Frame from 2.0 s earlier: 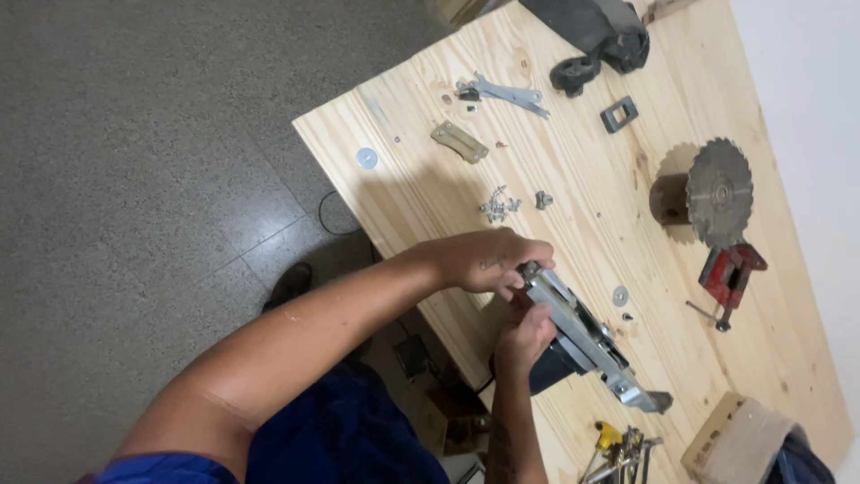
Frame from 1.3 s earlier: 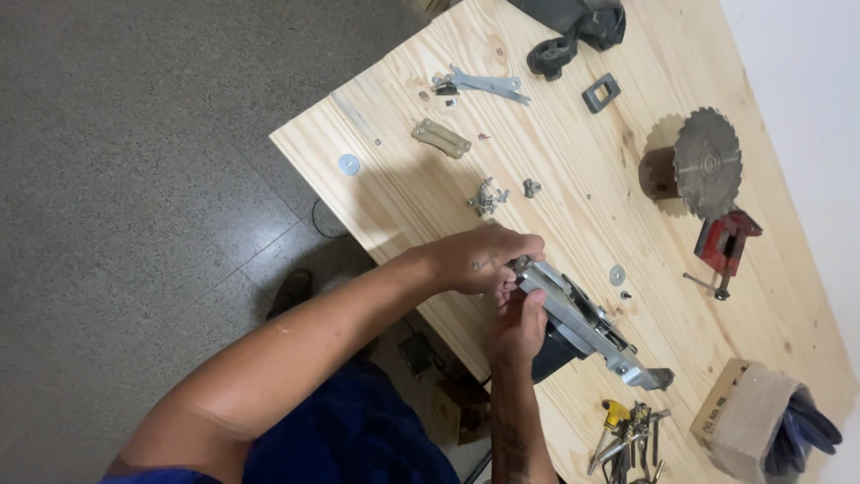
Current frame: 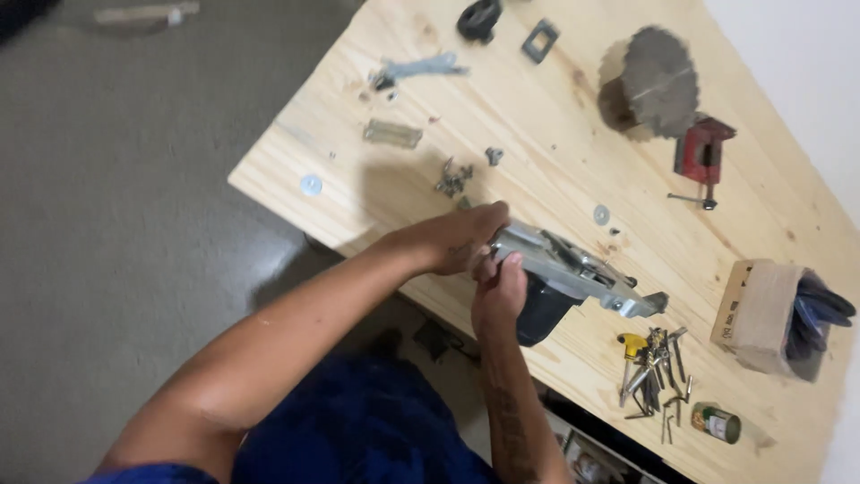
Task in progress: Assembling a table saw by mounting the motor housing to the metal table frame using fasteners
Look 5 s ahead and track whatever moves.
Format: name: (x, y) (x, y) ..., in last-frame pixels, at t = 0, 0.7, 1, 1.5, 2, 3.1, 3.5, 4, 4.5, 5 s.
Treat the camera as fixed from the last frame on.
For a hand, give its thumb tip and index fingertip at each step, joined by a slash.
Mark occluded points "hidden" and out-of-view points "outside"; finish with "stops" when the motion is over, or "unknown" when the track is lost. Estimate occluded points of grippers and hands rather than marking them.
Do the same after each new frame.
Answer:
saw motor assembly with metal mounting plate: (554, 278) (579, 298) (576, 304) (570, 295) (561, 296) (555, 289) (557, 292) (573, 306) (571, 306) (591, 310)
black crank handle: (654, 302) (686, 322) (676, 338) (662, 344) (648, 339) (641, 332) (653, 336) (669, 342) (676, 337) (696, 338)
left hand: (488, 249)/(498, 238) (494, 262)/(507, 234) (487, 248)/(494, 235) (484, 251)/(491, 236) (490, 256)/(491, 245) (487, 255)/(491, 241) (490, 258)/(493, 244) (490, 259)/(501, 236) (488, 259)/(504, 241) (500, 269)/(519, 243)
right hand: (522, 253)/(492, 273) (499, 277)/(494, 286) (503, 277)/(499, 267) (487, 281)/(489, 271) (483, 273)/(474, 267) (471, 270)/(475, 262) (478, 278)/(473, 268) (526, 270)/(492, 280) (489, 272)/(479, 276) (484, 301)/(481, 308)

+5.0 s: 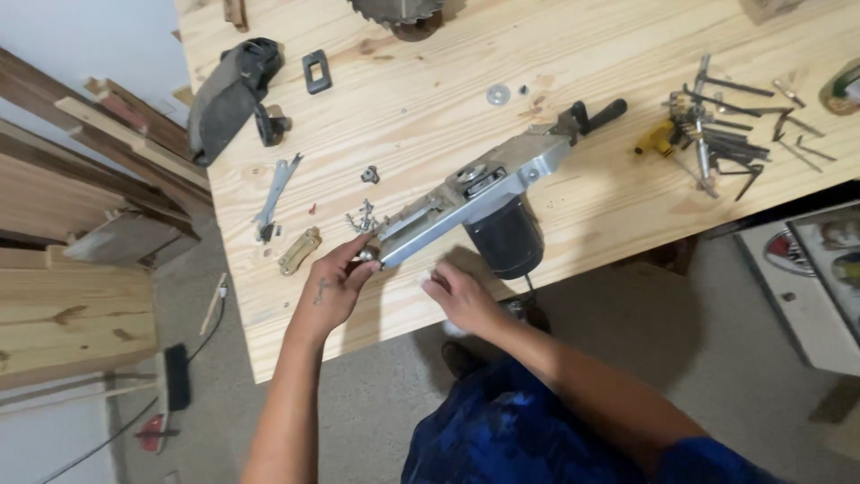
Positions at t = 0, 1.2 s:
left hand: (378, 268)/(374, 235) (511, 244)/(474, 233)
right hand: (424, 283)/(437, 286) (594, 135)/(589, 119)

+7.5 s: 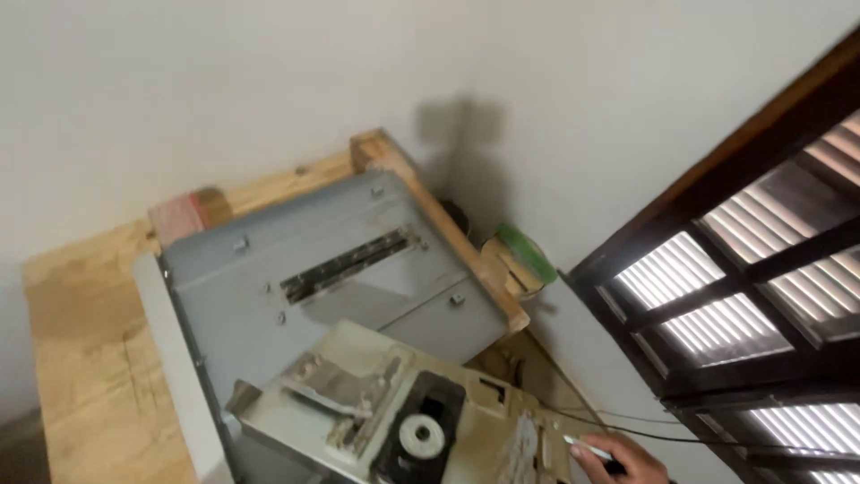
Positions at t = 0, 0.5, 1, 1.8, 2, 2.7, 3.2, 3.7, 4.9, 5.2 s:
saw motor assembly with metal mounting plate: (410, 430) (382, 355) (396, 309) (396, 289) (391, 285) (387, 266) (389, 254) (393, 252) (387, 261) (386, 263)
black crank handle: (607, 461) (536, 309) (533, 268) (535, 260) (535, 259) hidden hidden (505, 255) hidden hidden
right hand: (578, 446)/(578, 439) (494, 311)/(495, 316) (478, 276)/(481, 284) (478, 266)/(481, 279) (479, 256)/(492, 270) (478, 255)/(491, 271) (485, 257)/(485, 264) (506, 268)/(491, 257) (499, 274)/(490, 268) (493, 274)/(496, 275)

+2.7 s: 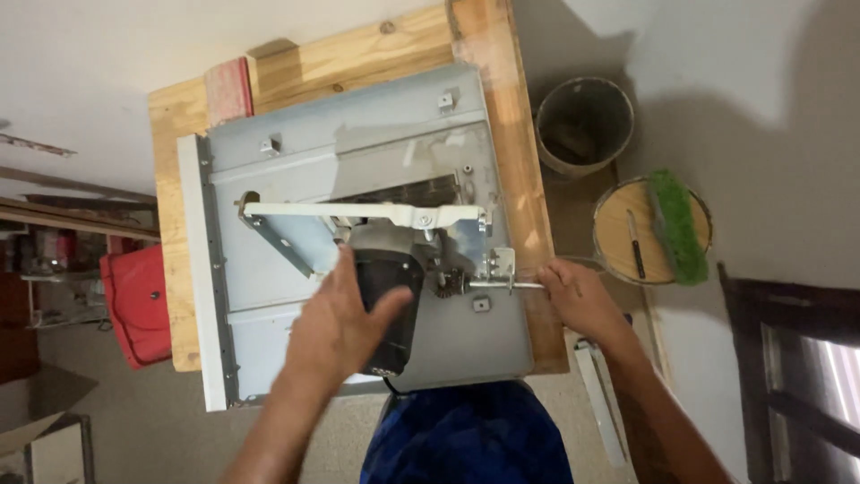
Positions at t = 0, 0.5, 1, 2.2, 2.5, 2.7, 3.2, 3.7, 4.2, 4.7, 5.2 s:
saw motor assembly with metal mounting plate: (380, 262) (381, 253) (387, 251) (387, 251) (387, 251) (386, 249) stops
black crank handle: hidden hidden (573, 293) hidden hidden hidden (575, 307) (573, 311) (572, 306) (676, 307) (622, 265)
left hand: (411, 295)/(349, 256) (421, 305)/(374, 246) (418, 293)/(378, 238) (415, 288)/(381, 238) (414, 287)/(382, 236) (415, 287)/(383, 237) (412, 286)/(382, 238) (419, 285)/(395, 235) (423, 316)/(394, 237) (407, 303)/(382, 232) (406, 301)/(381, 231)
right hand: (541, 268)/(551, 294) (537, 286)/(542, 285) (556, 321)/(556, 281) (560, 303)/(558, 282) (554, 298)/(565, 293) (552, 298)/(565, 294) (569, 342)/(577, 289) (562, 355)/(551, 281) (573, 334)/(554, 284) (655, 334)/(664, 289) (620, 271)/(624, 243)

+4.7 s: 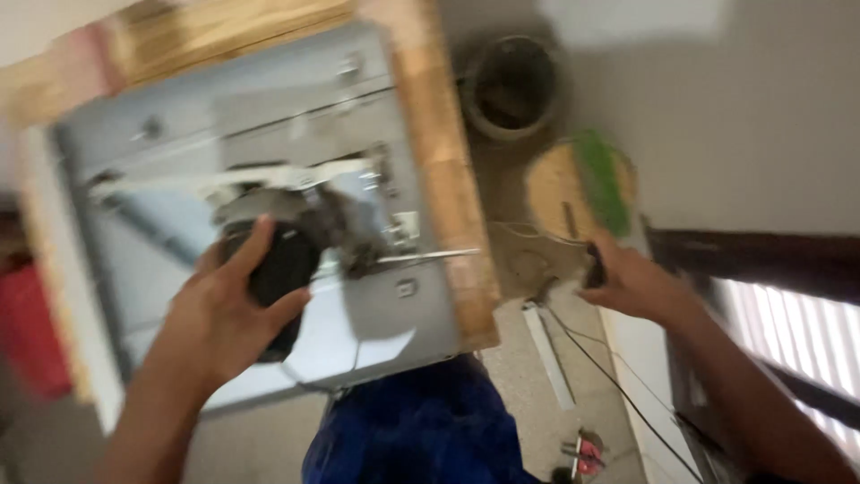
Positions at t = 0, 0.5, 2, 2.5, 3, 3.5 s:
saw motor assembly with metal mounting plate: (269, 235) (274, 233) (252, 271) (269, 260) (279, 268) (322, 242)
black crank handle: (593, 266) (549, 227) (501, 246) hidden hidden hidden
left hand: (301, 299)/(265, 220) (299, 297)/(263, 220) (283, 348)/(216, 274) (232, 384)/(214, 332) (215, 430)/(243, 341) (247, 327)/(297, 314)
right hand: (572, 297)/(579, 250) (547, 234)/(549, 205) (371, 250)/(389, 217) (379, 205)/(411, 208) (400, 209)/(417, 222) (421, 202)/(425, 203)

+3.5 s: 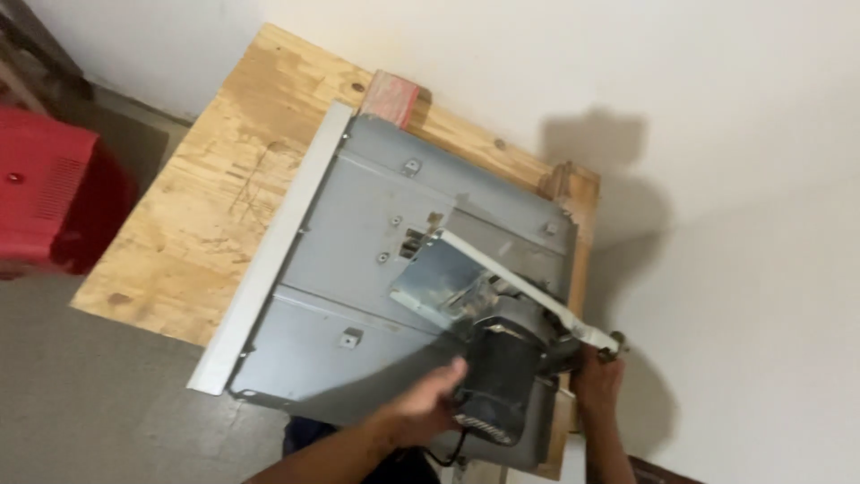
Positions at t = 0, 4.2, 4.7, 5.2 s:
saw motor assembly with metal mounting plate: (513, 329) hidden hidden (429, 292)

